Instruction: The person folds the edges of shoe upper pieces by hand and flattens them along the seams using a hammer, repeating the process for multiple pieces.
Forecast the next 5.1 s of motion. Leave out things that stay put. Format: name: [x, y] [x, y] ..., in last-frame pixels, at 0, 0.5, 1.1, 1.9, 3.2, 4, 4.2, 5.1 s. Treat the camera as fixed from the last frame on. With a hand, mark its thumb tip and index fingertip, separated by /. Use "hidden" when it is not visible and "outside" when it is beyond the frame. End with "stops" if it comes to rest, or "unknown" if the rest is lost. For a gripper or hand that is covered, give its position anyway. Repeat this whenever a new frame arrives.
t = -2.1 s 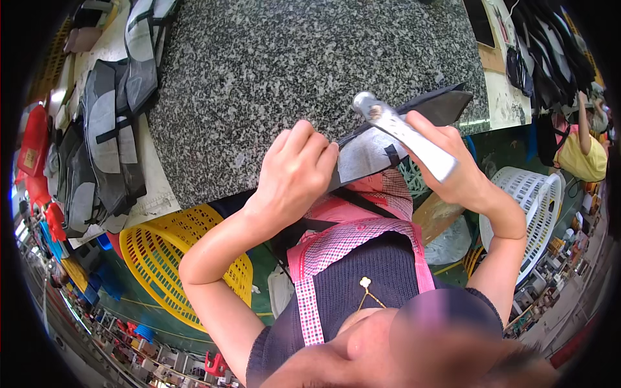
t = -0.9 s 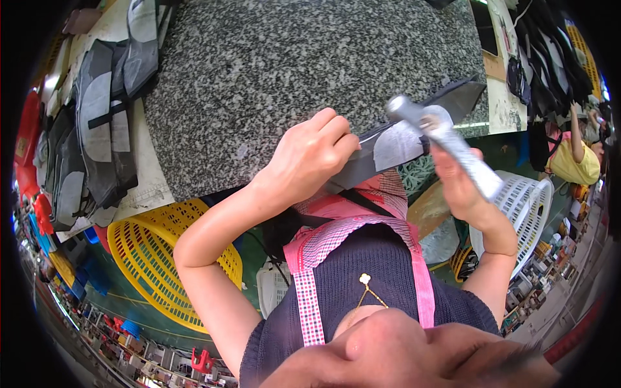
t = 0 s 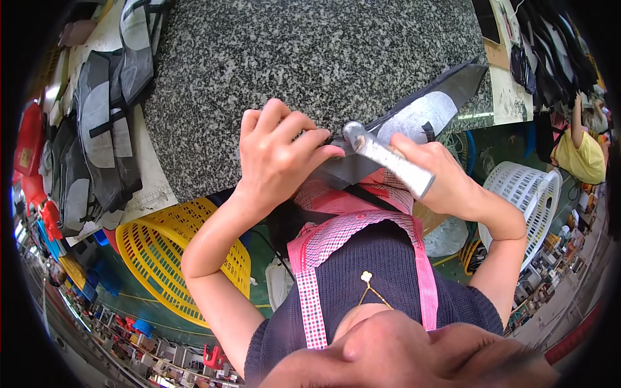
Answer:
metal hammer with wooden handle: [386, 157] [394, 141] [381, 146] [516, 80] outside outside [485, 36] [445, 147]
grey and black shoe upper piece: [408, 124] [402, 125] [404, 118] [126, 11] [152, 5] stops
grey and black shoe upper piece: hidden hidden hidden outside [324, 3] [260, 95] [371, 176] [365, 154]
left hand: [332, 148]/[327, 137] [333, 158]/[332, 149] [360, 184]/[365, 162] [139, 49]/[129, 44] [387, 14]/[383, 2] [240, 93]/[233, 46] [383, 149]/[388, 127] [394, 115]/[395, 108]
right hand: [396, 170]/[400, 155] [394, 163]/[405, 149] [387, 161]/[393, 149] [522, 81]/[499, 91] outside outside [479, 51]/[462, 61] [452, 160]/[447, 152]

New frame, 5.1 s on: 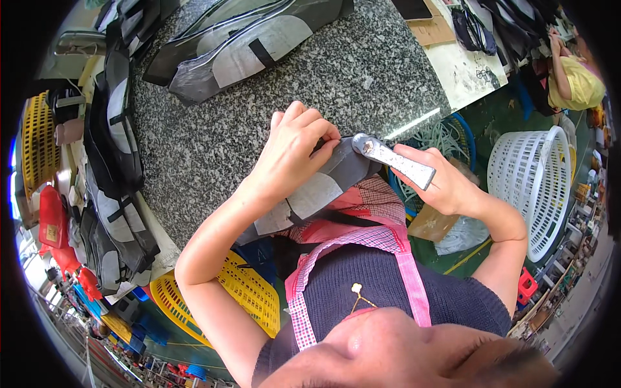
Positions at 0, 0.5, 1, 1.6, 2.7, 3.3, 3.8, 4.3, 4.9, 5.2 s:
metal hammer with wooden handle: [393, 160] [415, 152] [392, 159] [404, 137] [371, 172] [370, 159] [386, 136] [405, 134] [382, 155] [391, 130]
grey and black shoe upper piece: [306, 196] [310, 196] [306, 193] [306, 202] [307, 205] [303, 210] [334, 178] [338, 172] [335, 179] [326, 181]
left hand: [334, 146]/[333, 139] [343, 151]/[340, 136] [340, 143]/[339, 134] [332, 160]/[338, 149] [324, 177]/[325, 166] [310, 192]/[318, 179] [339, 151]/[340, 141] [324, 167]/[330, 149] [326, 164]/[325, 153] [309, 182]/[314, 167]
right hand: [403, 172]/[399, 164] [411, 168]/[407, 161] [397, 171]/[398, 164] [402, 156]/[401, 153] [384, 172]/[386, 162] [377, 172]/[383, 158] [395, 148]/[396, 139] [399, 148]/[396, 133] [384, 164]/[388, 153] [387, 149]/[387, 140]

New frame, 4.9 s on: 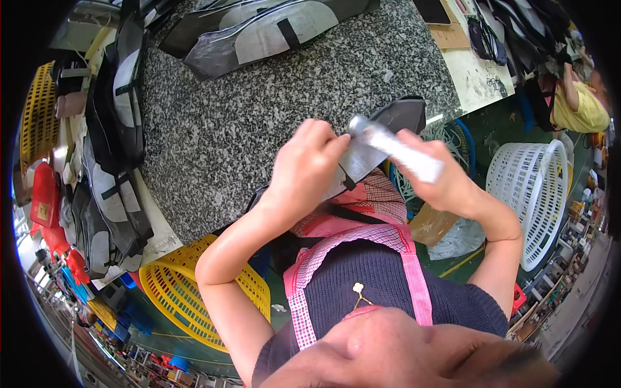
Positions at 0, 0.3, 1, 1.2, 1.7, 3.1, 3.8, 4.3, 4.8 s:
metal hammer with wooden handle: [396, 148] [408, 123] [371, 162] [353, 161] [411, 109] [357, 175] [345, 181] [342, 167] [340, 176]
grey and black shoe upper piece: [349, 167] [341, 168] [341, 176] [339, 175] [360, 142] [366, 134] [361, 136] stops
left hand: [339, 153]/[339, 141] [320, 169]/[326, 155] [310, 184]/[316, 172] [303, 189]/[304, 177] [333, 155]/[330, 149] [308, 173]/[309, 160] [301, 187]/[299, 174] [299, 190]/[294, 180] [323, 201]/[320, 182]
right hand: [397, 157]/[401, 146] [404, 141]/[404, 132] [375, 176]/[374, 165] [365, 175]/[367, 163] [400, 143]/[392, 119] [368, 178]/[372, 166] [354, 185]/[362, 174] [352, 184]/[355, 167] [347, 181]/[349, 168]

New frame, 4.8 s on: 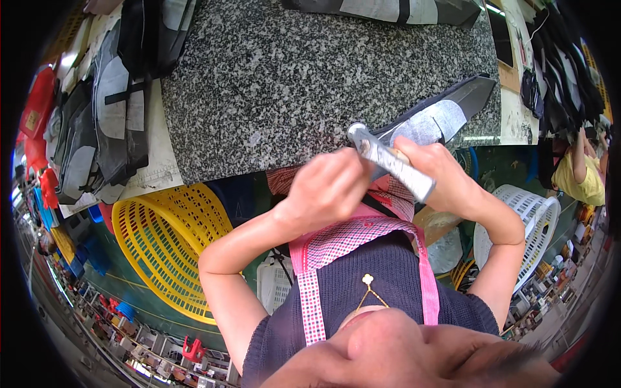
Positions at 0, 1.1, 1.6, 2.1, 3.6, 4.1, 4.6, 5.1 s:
metal hammer with wooden handle: [390, 160] [502, 62] outside [478, 25] [445, 139] [460, 135] [448, 131] [453, 128]
grey and black shoe upper piece: [422, 126] outside stops
grey and black shoe upper piece: [393, 10] [393, 10] [423, 42] [352, 141] [361, 158] [365, 161] [352, 157] [352, 157]
left hand: [362, 179]/[367, 160] outside [402, 79]/[398, 65] [313, 158]/[308, 126] [396, 123]/[392, 113] [387, 134]/[396, 121] [405, 142]/[416, 140] [369, 148]/[382, 145]
right hand: [396, 167]/[401, 155] [503, 70]/[480, 77] outside [470, 36]/[447, 25] [454, 146]/[452, 142] [448, 149]/[444, 135] [444, 142]/[438, 134] [447, 141]/[435, 128]

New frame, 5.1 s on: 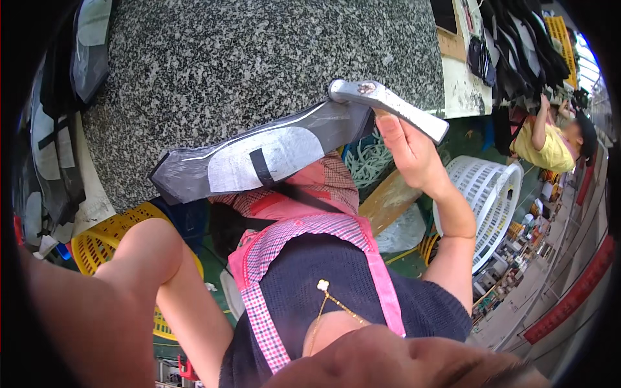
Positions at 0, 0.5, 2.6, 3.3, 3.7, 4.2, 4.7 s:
metal hammer with wooden handle: [386, 107] [390, 103] hidden hidden [380, 111] [374, 123] [379, 120]
left hand: [238, 154]/[262, 146] [203, 161]/[219, 152] [266, 145]/[263, 142] [280, 135]/[273, 134] [308, 110]/[305, 96] [306, 130]/[313, 116] [293, 142]/[300, 130]
right hand: [379, 123]/[365, 109] [392, 119]/[389, 136] [328, 301]/[309, 274] [379, 117]/[348, 105] [376, 122]/[362, 107] [382, 140]/[378, 121] [372, 141]/[364, 118]

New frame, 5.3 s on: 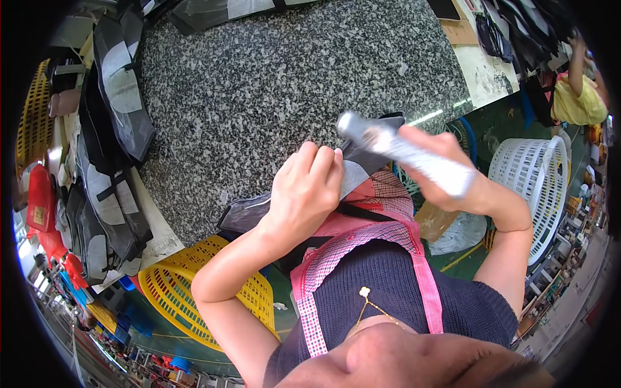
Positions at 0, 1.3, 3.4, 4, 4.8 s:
metal hammer with wooden handle: [406, 151] [430, 111] [406, 139] [401, 140] [384, 181]
grey and black shoe upper piece: [325, 186] [366, 152] [386, 128] [384, 136] [381, 130]
left hand: [331, 175]/[336, 153] [353, 142]/[356, 125] [350, 156]/[352, 140] [330, 173]/[332, 159] [322, 182]/[319, 169]
right hand: [403, 165]/[392, 138] [420, 132]/[425, 126] [406, 153]/[409, 143] [402, 155]/[407, 143] [383, 186]/[390, 173]

